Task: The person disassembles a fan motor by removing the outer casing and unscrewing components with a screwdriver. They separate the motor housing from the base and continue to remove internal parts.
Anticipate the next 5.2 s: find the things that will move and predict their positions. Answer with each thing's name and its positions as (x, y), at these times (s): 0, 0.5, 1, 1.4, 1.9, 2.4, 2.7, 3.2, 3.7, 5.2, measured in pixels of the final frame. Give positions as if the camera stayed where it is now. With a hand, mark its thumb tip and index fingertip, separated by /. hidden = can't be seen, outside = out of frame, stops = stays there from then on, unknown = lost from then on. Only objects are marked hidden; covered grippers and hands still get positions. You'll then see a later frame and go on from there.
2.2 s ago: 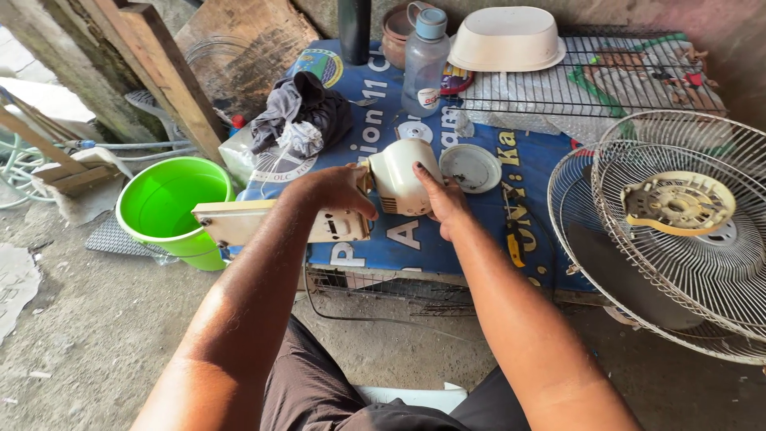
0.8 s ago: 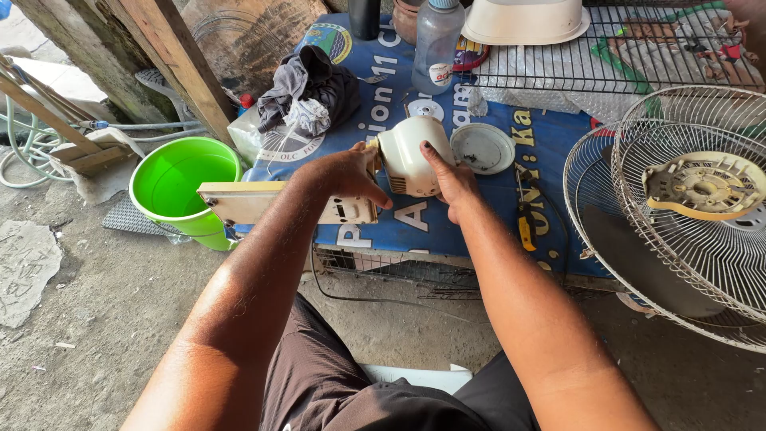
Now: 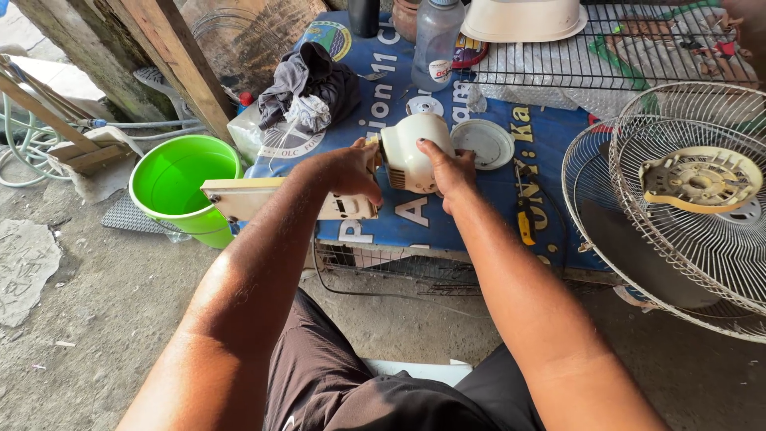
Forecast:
white plastic motor cover: (416, 152) (451, 167) (502, 173) (498, 191) (474, 192) (465, 201) (464, 201) (461, 200) (455, 189) (691, 126)
left hand: (372, 207)/(372, 140) (368, 192)/(366, 163) (375, 203)/(367, 142) (437, 214)/(414, 171) (445, 227)/(432, 176) (439, 232)/(424, 183) (440, 232)/(425, 181) (439, 231)/(424, 183) (436, 225)/(431, 188) (438, 225)/(432, 205)
right hand: (419, 144)/(452, 152) (467, 160)/(477, 158) (539, 178)/(515, 169) (511, 214)/(515, 176) (469, 235)/(496, 177) (453, 234)/(486, 185) (452, 234)/(487, 185) (453, 233)/(487, 186) (468, 243)/(507, 178) (659, 184)/(719, 109)

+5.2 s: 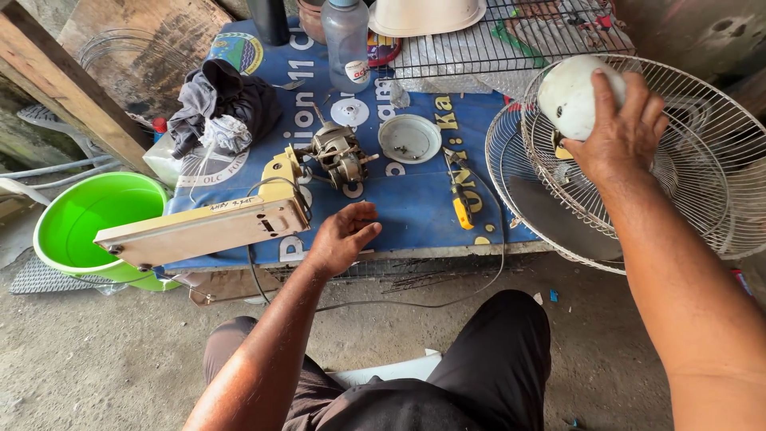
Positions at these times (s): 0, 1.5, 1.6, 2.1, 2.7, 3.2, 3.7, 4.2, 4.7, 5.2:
cream fan base with motor: (260, 213) (260, 213) (260, 206) (263, 207) (244, 178) (249, 203) (250, 212) (254, 222) stops
left hand: (377, 225)/(370, 206) (280, 157)/(262, 161) (286, 161)/(276, 171) (307, 172)/(292, 167) (312, 159)/(292, 119) (321, 188)/(310, 139) (331, 200)/(309, 150) (338, 211)/(308, 183) (321, 201)/(302, 172) (290, 238)/(278, 174)
right hand: (565, 152)/(597, 81) (394, 201)/(396, 196) (394, 201)/(396, 196) (395, 200)/(397, 197) (397, 199)/(398, 196) (397, 200)/(401, 196) (399, 201)/(401, 199) (399, 204)/(402, 199) (397, 208)/(404, 200) (396, 209)/(403, 201)

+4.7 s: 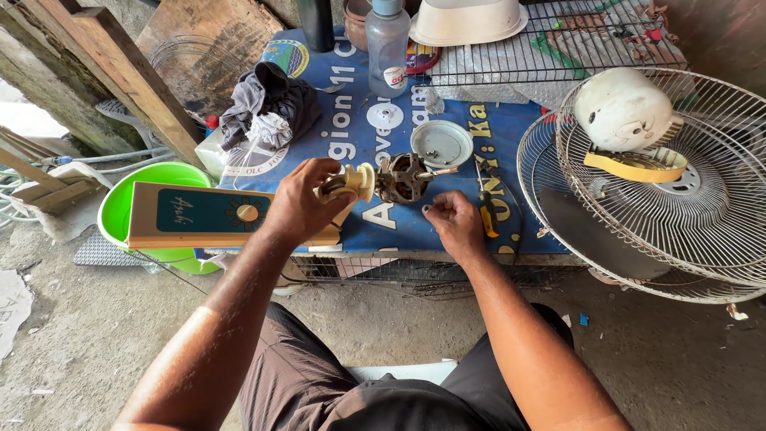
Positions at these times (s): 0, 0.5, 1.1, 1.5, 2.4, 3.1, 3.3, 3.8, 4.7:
cream fan base with motor: (293, 213) (290, 211) (290, 211) (287, 210) (302, 206) (290, 205) (287, 204) (289, 204) (291, 197)
left hand: (354, 198)/(339, 169) (323, 230)/(316, 170) (231, 194)/(228, 182) (271, 250)/(264, 249) (206, 221)/(204, 209) (154, 149)/(158, 135) (148, 156)/(144, 150) (204, 326)/(221, 324) (149, 144)/(152, 151)
right hand: (426, 211)/(433, 204) (425, 212)/(432, 204) (405, 232)/(410, 238) (331, 210)/(333, 189) (215, 250)/(198, 165) (216, 249)/(196, 144) (217, 239)/(197, 131) (225, 231)/(204, 137) (340, 332)/(333, 338)

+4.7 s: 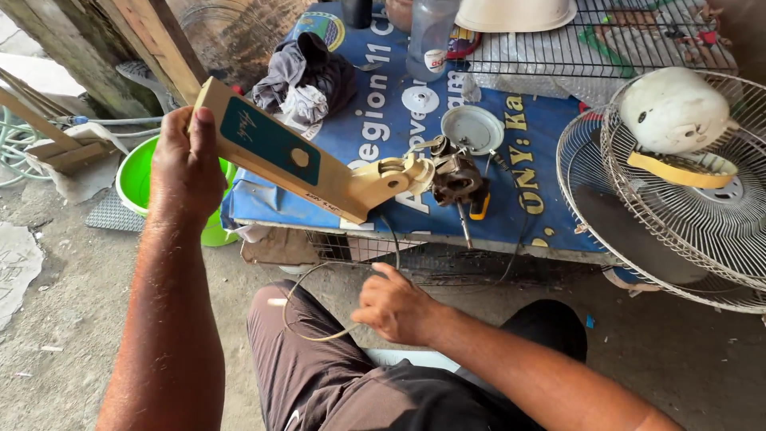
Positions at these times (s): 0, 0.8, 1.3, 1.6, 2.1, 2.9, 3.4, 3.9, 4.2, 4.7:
cream fan base with motor: (329, 177) (327, 183) (332, 187) (332, 187) (329, 181) (326, 144) (325, 183) (322, 193) (320, 190) (319, 199)
left hand: (206, 110)/(203, 117) (207, 126)/(204, 123) (233, 145)/(134, 110) (284, 169)/(233, 121) (397, 206)/(389, 163) (383, 160)/(384, 133) (375, 206)/(383, 178) (369, 218)/(380, 179) (367, 219)/(379, 173) (368, 225)/(376, 179)
right hand: (371, 316)/(363, 322) (480, 256)/(476, 257) (469, 237)/(475, 229) (481, 227)/(486, 221) (480, 229)/(484, 219) (493, 138)/(499, 127) (472, 238)/(477, 229) (463, 252)/(471, 237) (482, 255)/(486, 238) (461, 260)/(459, 226)

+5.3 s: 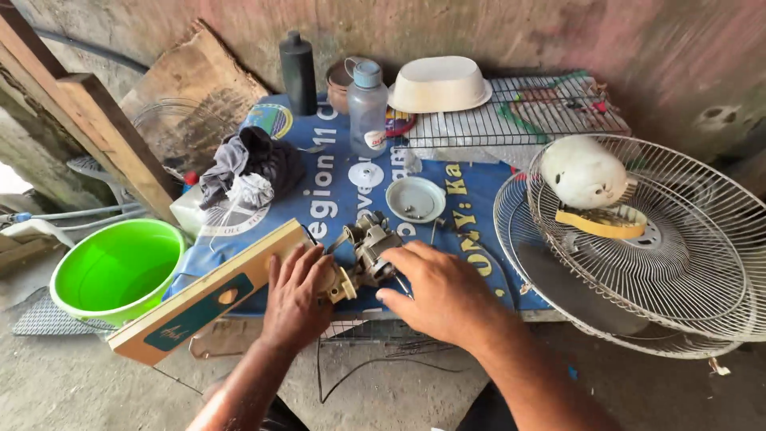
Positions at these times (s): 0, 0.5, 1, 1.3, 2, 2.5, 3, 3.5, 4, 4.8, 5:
cream fan base with motor: (270, 273) (272, 267) (272, 268) (272, 268) (272, 270) (273, 269) (278, 266) (279, 263) (281, 251) (290, 235) (289, 233)
yellow and black screwdriver: (432, 236) (432, 236) (432, 236) (432, 236) (429, 256) (473, 238) (453, 243) stops
left hand: (323, 298)/(329, 252) (337, 297)/(337, 253) (337, 298)/(339, 254) (336, 297)/(339, 255) (338, 299)/(339, 256) (339, 299)/(340, 255) (299, 270)/(278, 224) (269, 276)/(256, 251) (269, 262)/(255, 240) (272, 232)/(266, 208) (271, 233)/(262, 206)
right hand: (382, 294)/(387, 256) (401, 297)/(415, 288) (403, 296)/(411, 290) (405, 298)/(411, 290) (416, 271)/(425, 248) (466, 246)/(472, 232) (414, 260)/(432, 239) (373, 260)/(399, 256) (385, 255)/(388, 242) (411, 246)/(398, 250) (409, 251)/(400, 252)

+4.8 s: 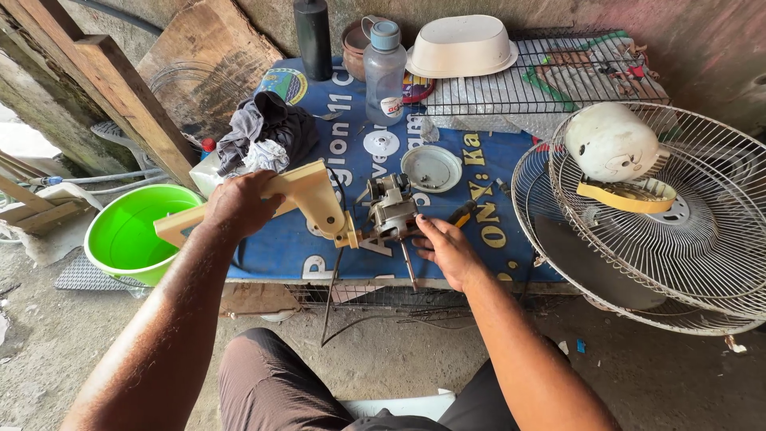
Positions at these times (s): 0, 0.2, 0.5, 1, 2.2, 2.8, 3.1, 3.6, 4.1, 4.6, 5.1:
cream fan base with motor: (302, 204) (301, 202) (300, 200) (298, 200) (301, 207) (301, 197) (302, 192) (293, 203) (293, 219) (299, 213) (303, 211)
left hand: (284, 201)/(277, 176) (283, 202)/(274, 175) (305, 187)/(300, 157) (358, 203)/(357, 196) (352, 255)/(350, 203) (342, 242)/(348, 198) (332, 242)/(344, 197) (316, 264)/(330, 211) (322, 278)/(284, 231) (332, 275)/(313, 224) (335, 273)/(317, 224)
right hand: (422, 217)/(410, 221) (421, 222)/(411, 223) (425, 226)/(418, 225) (410, 240)/(416, 242) (396, 269)/(409, 242) (396, 212)/(396, 206) (385, 210)/(387, 201) (354, 262)/(353, 250) (344, 320)/(338, 307) (359, 317)/(349, 302) (348, 228)/(348, 221)

